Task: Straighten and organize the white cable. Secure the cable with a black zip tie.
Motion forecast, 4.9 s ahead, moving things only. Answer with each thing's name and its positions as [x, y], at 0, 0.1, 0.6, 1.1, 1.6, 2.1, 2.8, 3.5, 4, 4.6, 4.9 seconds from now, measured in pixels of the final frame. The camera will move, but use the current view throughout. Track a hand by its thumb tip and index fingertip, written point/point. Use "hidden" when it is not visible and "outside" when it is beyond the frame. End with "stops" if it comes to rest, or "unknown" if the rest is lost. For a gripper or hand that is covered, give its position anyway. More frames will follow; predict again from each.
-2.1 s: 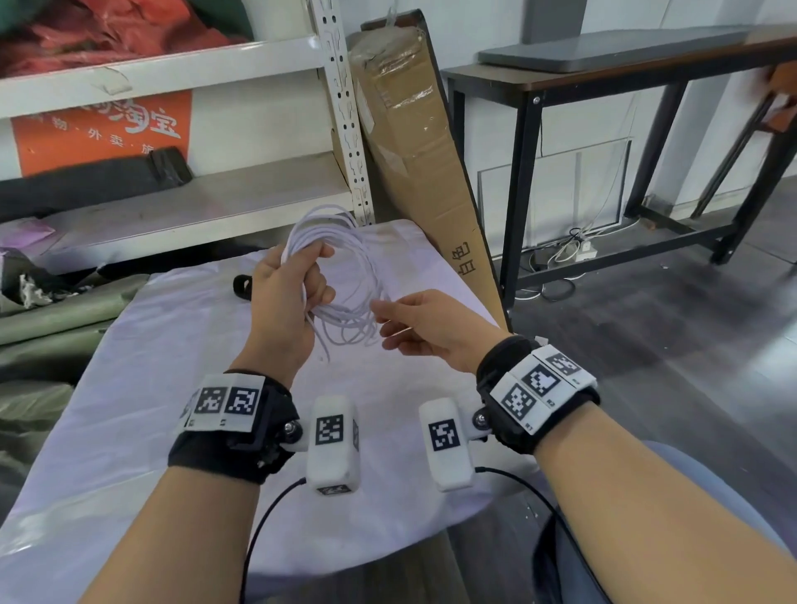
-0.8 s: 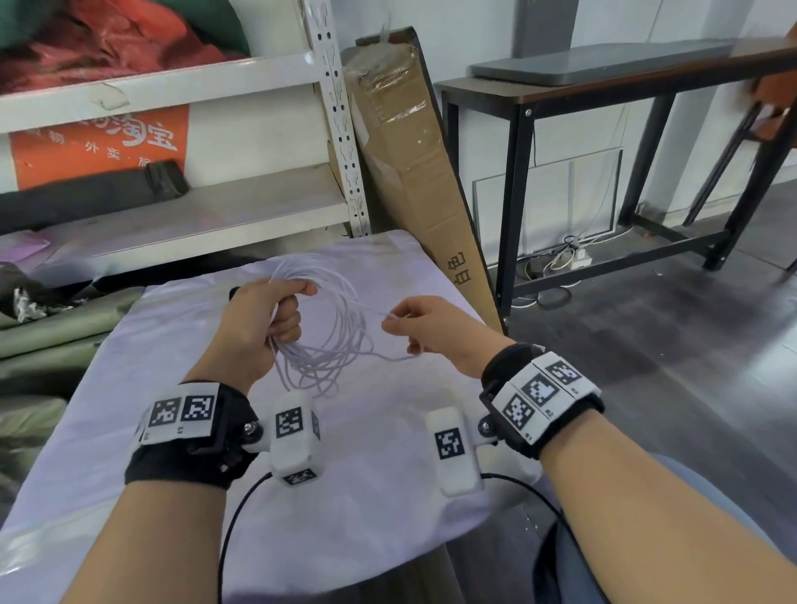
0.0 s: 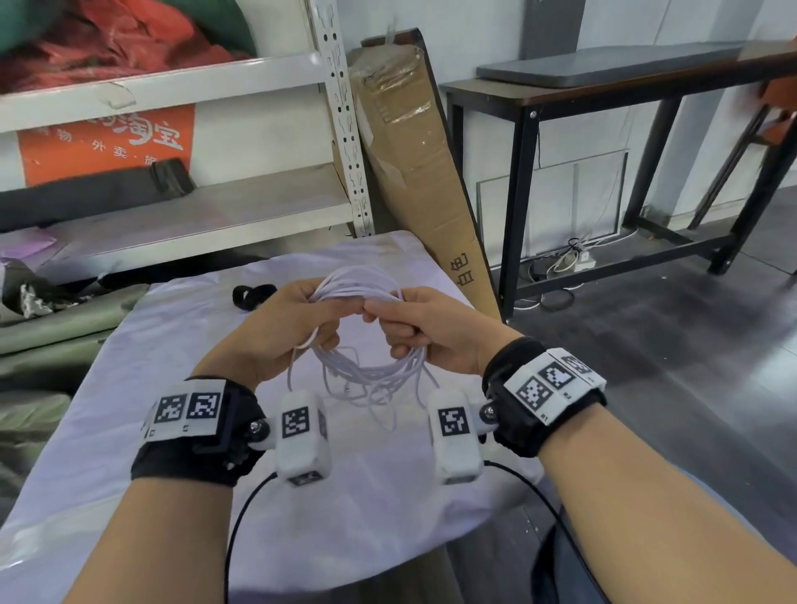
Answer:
coiled white cable: [366, 342] [367, 342] [360, 347] [384, 323] [404, 306] [388, 326] [386, 307] [394, 310] [395, 308] [382, 327] [369, 343]
black hook-and-loop cable tie: [254, 296] [254, 296] [254, 296] [254, 296] [254, 296] [254, 296] [254, 296] [246, 289] [266, 294] [325, 309] [310, 326]
left hand: [359, 300]/[364, 307] [361, 308]/[364, 313] [353, 308]/[360, 300] [368, 325]/[368, 305] [307, 288]/[321, 288] [394, 329]/[392, 307] [353, 301]/[369, 301] [277, 306]/[272, 297] [279, 304]/[272, 307] [339, 292]/[344, 285] [335, 298]/[335, 290]
right hand: [368, 299]/[368, 316] [366, 295]/[370, 327] [360, 296]/[344, 336] [410, 244]/[407, 280] [444, 238]/[440, 265] [408, 254]/[411, 289] [422, 245]/[418, 256] [398, 256]/[398, 271] [399, 258]/[397, 273] [367, 261]/[366, 283] [349, 282]/[367, 301]

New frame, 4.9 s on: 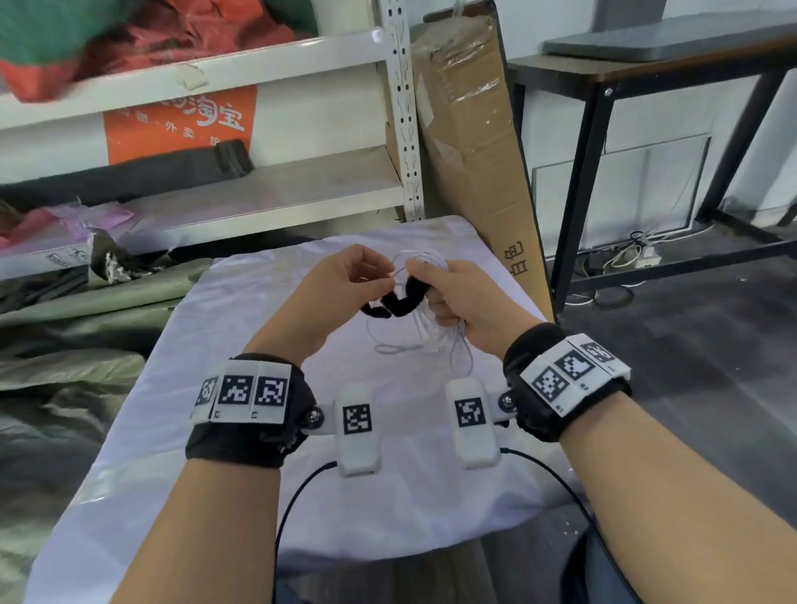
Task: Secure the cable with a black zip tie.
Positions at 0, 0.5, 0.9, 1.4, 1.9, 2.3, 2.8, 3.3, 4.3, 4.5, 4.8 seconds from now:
coiled white cable: [426, 326] [447, 316] [444, 321] [451, 304] [450, 299] [441, 335] [425, 334] [443, 326] [443, 321] [430, 312] [415, 330]
black hook-and-loop cable tie: [398, 300] [432, 292] [433, 300] [404, 280] [330, 279] [418, 309] [413, 290] [439, 280] [431, 272] [372, 256] [323, 229]
left hand: [394, 279]/[394, 271] [397, 277]/[399, 265] [422, 319]/[424, 298] [353, 268]/[352, 269] [287, 259]/[289, 261] [407, 258]/[410, 263] [386, 228]/[393, 235] [409, 257]/[404, 269] [417, 301]/[424, 297] [345, 223]/[350, 227] [316, 223]/[309, 239]
right hand: [408, 264]/[426, 284] [449, 246]/[466, 263] [439, 249]/[462, 276] [467, 246]/[482, 266] [468, 248]/[467, 264] [430, 240]/[418, 281] [404, 276]/[425, 297] [443, 253]/[459, 274] [461, 243]/[461, 273] [459, 236]/[441, 281] [422, 259]/[417, 305]

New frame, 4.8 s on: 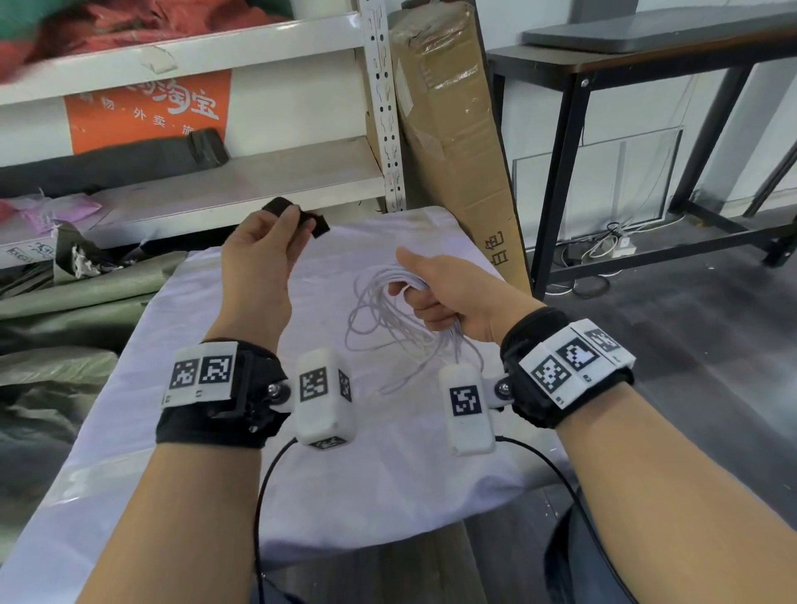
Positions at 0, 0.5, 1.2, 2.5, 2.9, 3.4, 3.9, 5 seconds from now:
coiled white cable: [396, 319] [409, 330] [409, 331] [410, 337] [410, 334] [410, 334] [409, 343] [411, 353]
black hook-and-loop cable tie: [299, 215] [396, 260] [397, 276] [412, 276] [408, 274] [409, 286] [401, 297] [375, 275]
left hand: [293, 211]/[287, 227] [398, 260]/[392, 274] [399, 253]/[393, 258] [416, 253]/[411, 246] [404, 250]/[407, 239] [398, 249]/[409, 259] [389, 289]/[423, 288] [364, 228]/[367, 216]
right hand: [402, 248]/[398, 293] [390, 254]/[406, 308] [393, 255]/[400, 287] [414, 264]/[420, 285] [418, 237]/[414, 299] [408, 254]/[411, 290] [394, 271]/[404, 306] [387, 292]/[394, 325]

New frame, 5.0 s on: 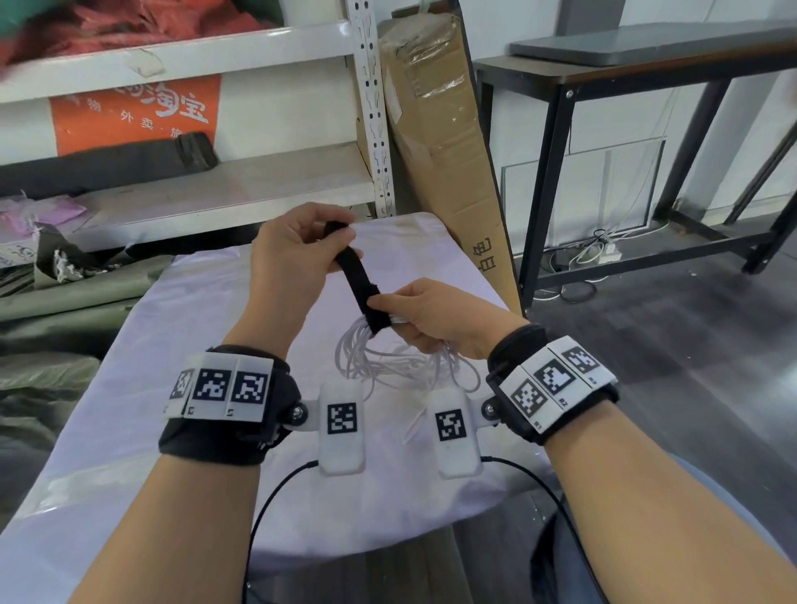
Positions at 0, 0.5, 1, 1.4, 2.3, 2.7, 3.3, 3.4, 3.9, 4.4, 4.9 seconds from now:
coiled white cable: [396, 359] [415, 338] [412, 335] [403, 323] [401, 334] [398, 344] [396, 341] [390, 342] [393, 349] [396, 352] [410, 342]
black hook-and-loop cable tie: [360, 281] [407, 265] [408, 263] [390, 257] [405, 321] [405, 329] [399, 310] [397, 312] [389, 308] [386, 243] [408, 249]
left hand: [349, 235]/[353, 222] [408, 247]/[412, 234] [410, 266]/[417, 258] [368, 237]/[368, 207] [403, 284]/[404, 251] [409, 295]/[411, 271] [374, 283]/[401, 288] [372, 265]/[402, 288] [372, 274]/[386, 268] [382, 233]/[383, 225] [420, 272]/[402, 247]
right hand: [372, 298]/[379, 331] [424, 262]/[420, 287] [420, 253]/[433, 275] [425, 257]/[420, 275] [406, 265]/[415, 279] [393, 276]/[402, 290] [392, 276]/[403, 274] [390, 277]/[399, 272] [378, 291]/[379, 292] [394, 284]/[403, 296] [415, 273]/[420, 293]

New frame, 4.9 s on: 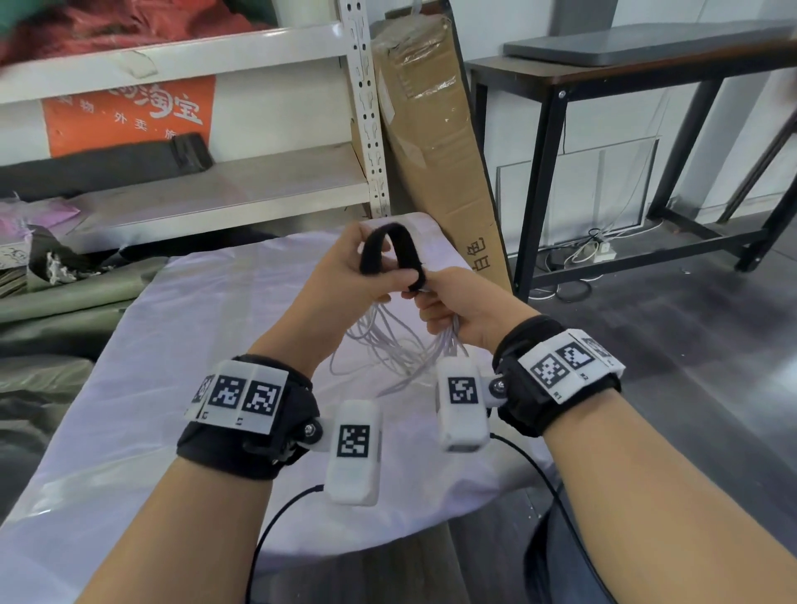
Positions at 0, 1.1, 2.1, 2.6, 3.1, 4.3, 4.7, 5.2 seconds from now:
coiled white cable: [401, 341] [390, 339] [392, 343] [382, 356] [378, 363] [396, 338] [393, 352] [386, 354]
black hook-and-loop cable tie: [398, 249] [389, 317] [386, 307] [365, 292] [370, 276] [393, 302] [384, 307] [369, 285]
left hand: [410, 272]/[391, 247] [388, 304]/[396, 270] [394, 286]/[389, 279] [377, 274]/[392, 266] [373, 241]/[359, 230] [359, 288]/[378, 278] [395, 304]/[393, 279] [384, 289]/[386, 284]
right hand: [406, 273]/[411, 293] [387, 292]/[396, 293] [385, 276]/[388, 270] [372, 295]/[383, 293] [366, 306]/[378, 314] [401, 288]/[414, 282] [388, 297]/[399, 293] [382, 280]/[383, 287]

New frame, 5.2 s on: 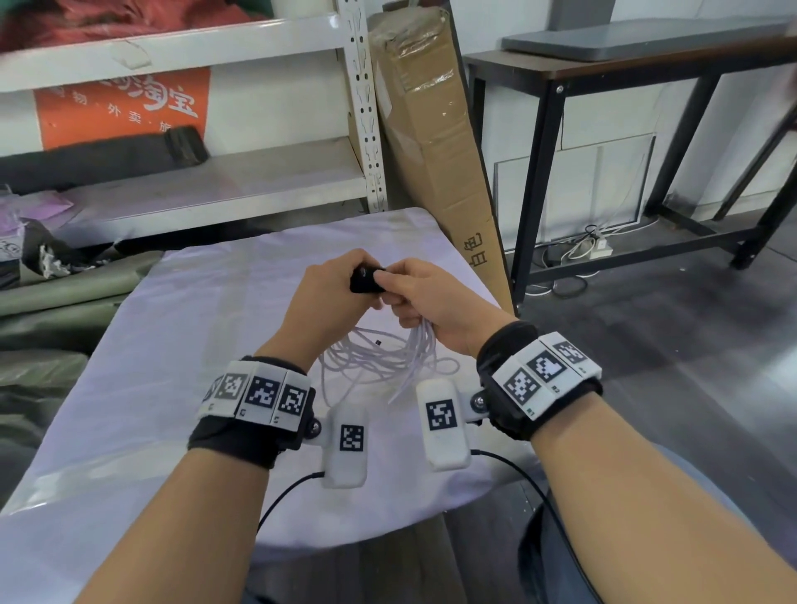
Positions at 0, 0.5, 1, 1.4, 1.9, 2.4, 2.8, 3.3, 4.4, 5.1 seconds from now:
coiled white cable: [384, 349] [375, 359] [370, 365] [379, 350] [386, 340] [383, 347] [382, 351] [382, 348] [379, 326] [384, 325]
black hook-and-loop cable tie: [366, 279] [354, 287] [366, 289] [377, 279] [386, 282] [374, 293] [371, 294] [359, 294] [365, 271] [377, 270]
left hand: [381, 284]/[383, 278] [369, 268]/[368, 252] [385, 252]/[392, 248] [383, 256]/[397, 255] [395, 313]/[402, 301] [382, 310]/[391, 273] [389, 308]/[387, 288] [364, 278]/[383, 277] [362, 255]/[370, 240] [371, 269]/[385, 273]
right hand: [379, 274]/[381, 281] [361, 297]/[370, 294] [350, 317]/[359, 327] [378, 288]/[375, 308] [394, 282]/[406, 281] [380, 300]/[383, 293] [374, 305]/[375, 299] [373, 292]/[372, 294] [383, 262]/[384, 264] [389, 259]/[389, 263]

